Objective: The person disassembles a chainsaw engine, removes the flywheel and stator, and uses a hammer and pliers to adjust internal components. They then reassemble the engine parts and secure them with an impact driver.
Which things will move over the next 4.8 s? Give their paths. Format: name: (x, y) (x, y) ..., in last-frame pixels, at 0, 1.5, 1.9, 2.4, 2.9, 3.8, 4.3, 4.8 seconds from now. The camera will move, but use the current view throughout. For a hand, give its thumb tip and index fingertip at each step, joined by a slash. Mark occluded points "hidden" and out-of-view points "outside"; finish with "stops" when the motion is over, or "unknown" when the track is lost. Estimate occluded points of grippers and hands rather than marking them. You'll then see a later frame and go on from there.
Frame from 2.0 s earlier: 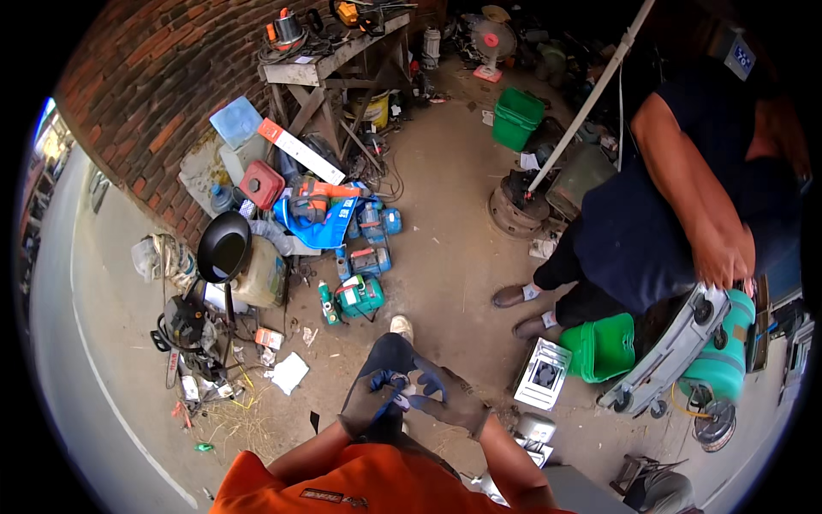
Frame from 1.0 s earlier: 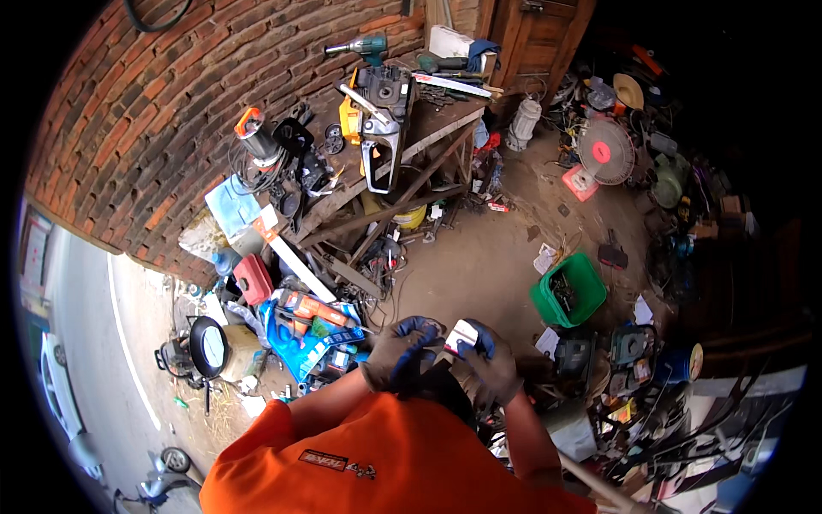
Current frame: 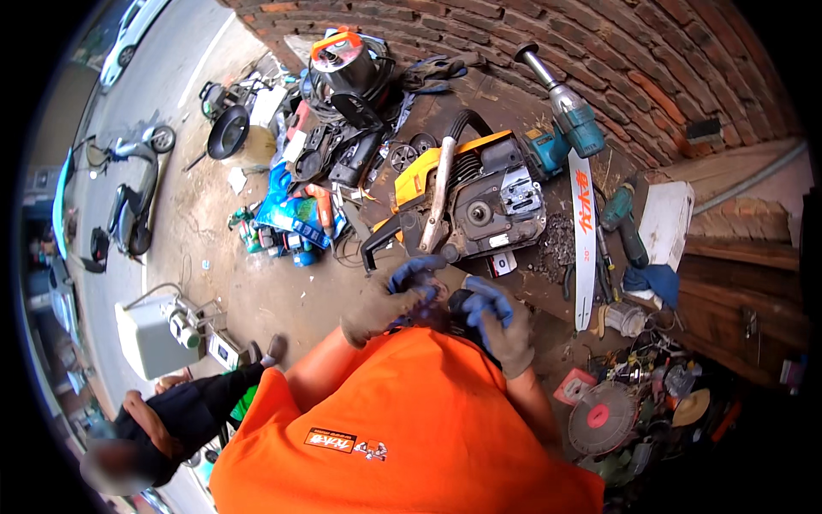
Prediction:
dark round clutch drum: (423, 145) (421, 115) (441, 261) (452, 274) (461, 285) (458, 280) (462, 278) (464, 268)
small metal sprocket ring: hidden hidden (483, 255) (465, 269) (468, 276) (468, 272) (473, 270) (470, 260)
left hand: (430, 292)/(441, 268) (410, 114)/(411, 104) (424, 266)/(434, 240) (435, 279)/(446, 247) (447, 284)/(458, 259) (446, 278)/(455, 255) (452, 280)/(464, 253) (452, 267)/(457, 244)
right hand: (477, 304)/(472, 281) (532, 285)/(538, 255) (490, 270)/(495, 236) (477, 297)/(479, 261) (488, 293)/(482, 260) (486, 294)/(485, 261) (491, 288)/(484, 265) (474, 302)/(488, 256)

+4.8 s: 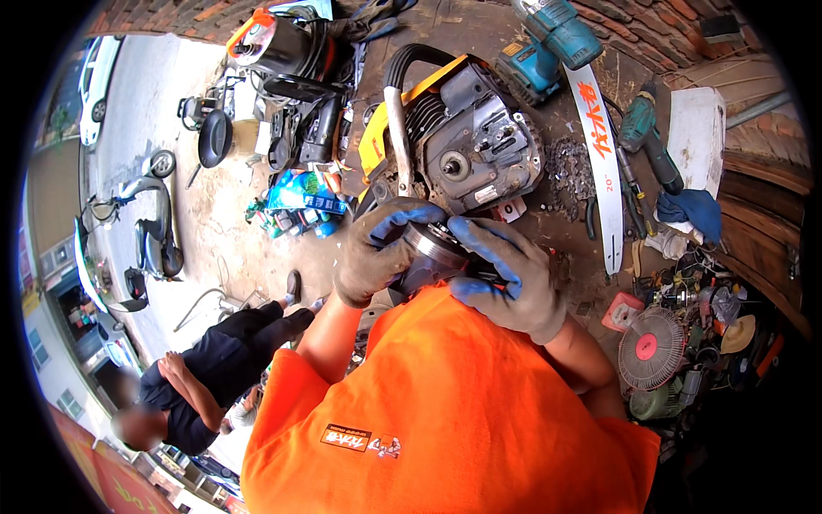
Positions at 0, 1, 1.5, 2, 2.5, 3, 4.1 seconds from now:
dark round clutch drum: (437, 247) (433, 176) (437, 175) (432, 175) (432, 175) (437, 175) (453, 177)
left hand: (429, 240)/(433, 211) (401, 174)/(397, 155) (382, 169)/(397, 154) (384, 151)/(386, 152) (409, 184)/(389, 158) (398, 159)/(385, 154) (453, 221)/(398, 151)
right hand: (459, 282)/(464, 226) (428, 246)/(451, 198) (429, 250)/(458, 192) (430, 247)/(450, 203) (432, 244)/(445, 208) (435, 246)/(444, 214) (452, 247)/(454, 210)

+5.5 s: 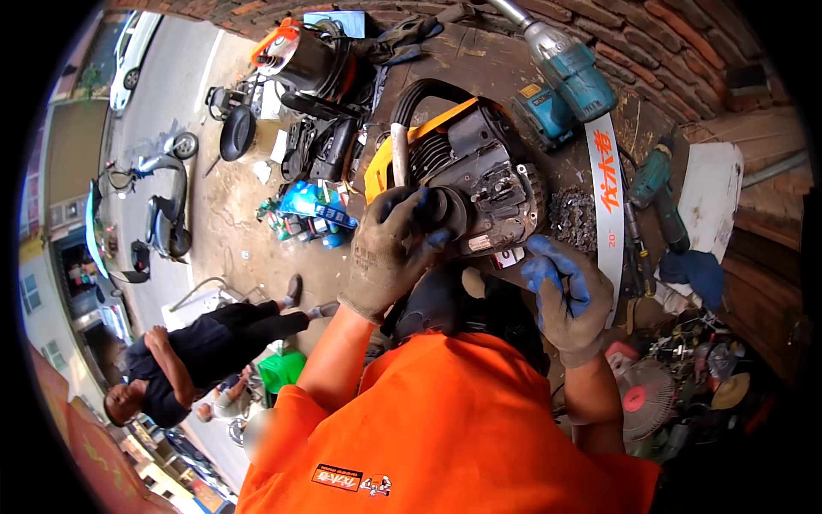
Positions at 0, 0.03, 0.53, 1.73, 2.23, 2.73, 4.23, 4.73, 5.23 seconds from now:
yellow and grey chainsaw body: (460, 177) (460, 177) (434, 186) (430, 179) stops
round spoked metal clutch: hidden hidden (369, 153) (369, 153) (369, 153) (385, 143) (451, 214) (445, 211) (435, 211)
left hand: (440, 240)/(418, 194) (438, 235)/(423, 193) (391, 235)/(394, 220) (450, 239)/(445, 218) (458, 257)/(453, 226) (384, 163)/(381, 127) (450, 250)/(421, 179) (434, 245)/(408, 178) (421, 241)/(410, 188)
right hand: (536, 275)/(541, 244) (535, 275)/(539, 244) (463, 256)/(461, 177) (502, 264)/(506, 233) (508, 263)/(510, 238) (556, 277)/(554, 256) (460, 248)/(448, 185) (452, 239)/(436, 173) (446, 240)/(445, 197)

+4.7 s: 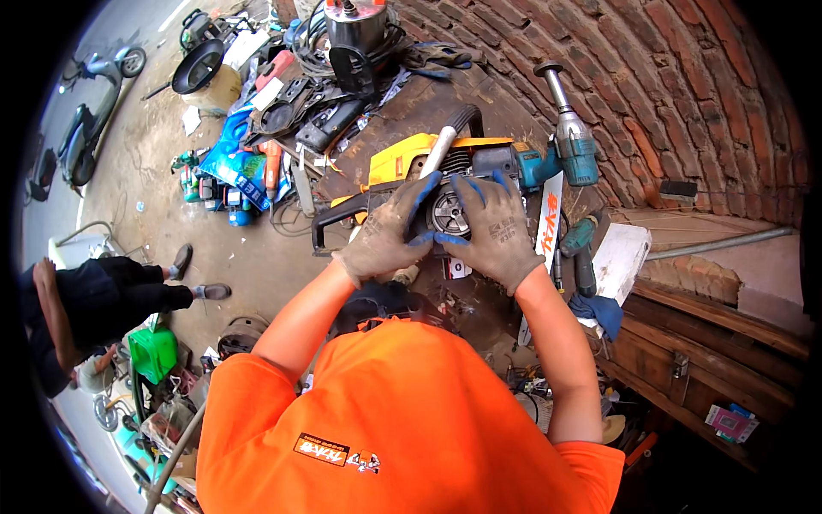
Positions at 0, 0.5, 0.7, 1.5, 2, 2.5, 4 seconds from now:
round spoked metal clutch: (451, 213) (448, 210) (444, 211) (451, 209) (450, 213) (528, 286) hidden
left hand: (428, 240)/(436, 175) (418, 232)/(431, 184) (417, 236)/(433, 199) (426, 233)/(429, 196) (439, 247)/(430, 181) (478, 340)/(488, 285) (396, 407)/(411, 404)
right hand: (445, 239)/(458, 181) (443, 238)/(459, 202) (448, 232)/(454, 205) (473, 229)/(472, 208) (465, 239)/(472, 208) (528, 293)/(536, 279) (335, 391)/(330, 386)

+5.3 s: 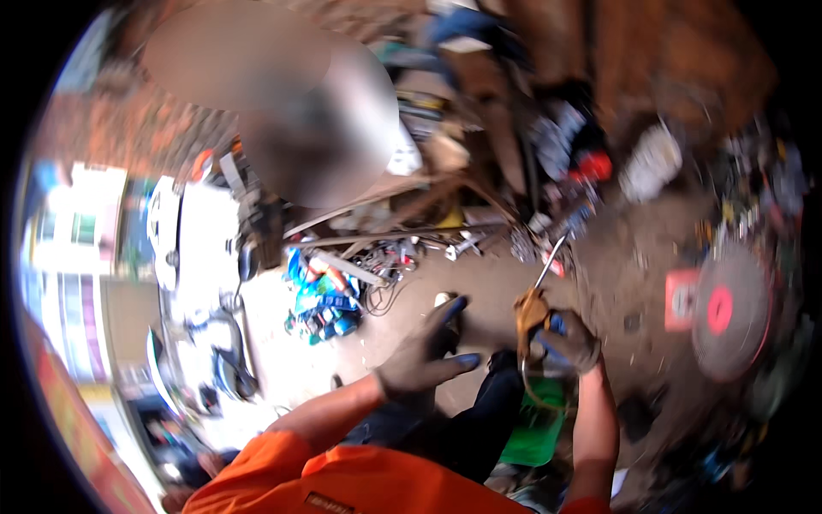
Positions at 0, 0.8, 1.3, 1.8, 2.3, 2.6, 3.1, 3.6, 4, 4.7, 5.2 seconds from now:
orange air blow gun with hose: (530, 312) (279, 155) (254, 149) (246, 149) (243, 150) (248, 162) (249, 152) (273, 176) (277, 145) (372, 174) (604, 329)
left hand: (466, 357)/(461, 303) (243, 188)/(235, 172) (282, 161)/(265, 145) (281, 159)/(268, 147) (280, 162)/(265, 146) (277, 156)/(269, 147) (279, 157)/(269, 147) (276, 157)/(270, 149) (275, 178)/(244, 172) (267, 201)/(248, 176) (329, 264)/(331, 244)
right hand: (539, 335)/(529, 325) (261, 180)/(274, 143) (262, 145)/(278, 135) (261, 139)/(277, 127) (258, 141)/(274, 128) (268, 146)/(274, 134) (265, 148)/(280, 143) (294, 174)/(293, 153) (274, 158)/(289, 137) (296, 216)/(308, 183) (590, 359)/(594, 351)

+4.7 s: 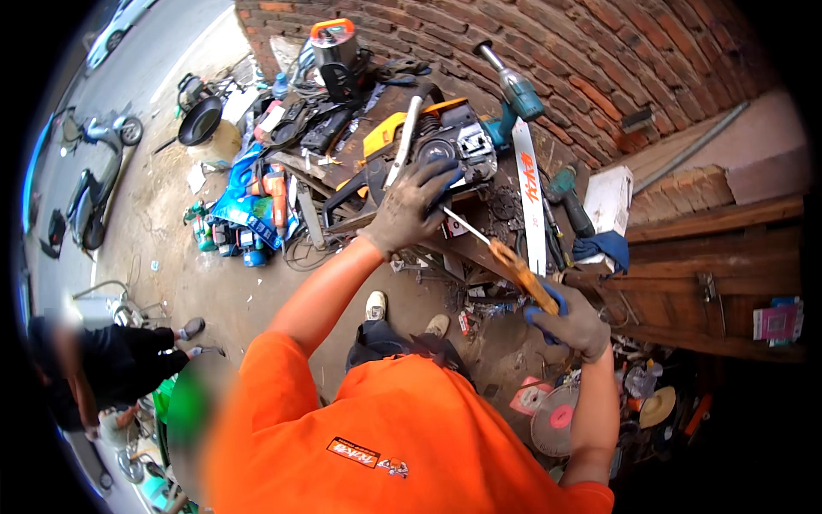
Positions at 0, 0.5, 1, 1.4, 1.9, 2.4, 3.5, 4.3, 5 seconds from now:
round spoked metal clutch: (502, 209) (502, 209) (495, 198) (496, 200) (516, 283) (379, 275) (264, 213) (241, 203) (244, 206)
orange air blow gun with hose: (519, 271) (491, 392) (509, 373) (524, 355) (546, 328) (529, 341) (281, 239) (270, 263) (268, 243)
left hand: (445, 211)/(456, 173) (433, 296)/(438, 276) (500, 215)/(492, 182) (500, 216)/(493, 182) (515, 294)/(511, 269) (362, 267)/(376, 249) (256, 202)/(261, 194) (232, 184)/(249, 182) (233, 191)/(243, 172)
right hand: (533, 319)/(529, 280) (490, 411)/(491, 407) (453, 424)/(454, 423) (489, 430)/(485, 428) (544, 379)/(535, 366) (525, 369)/(531, 363) (290, 269)/(309, 244) (284, 287)/(300, 260) (283, 268)/(302, 238)

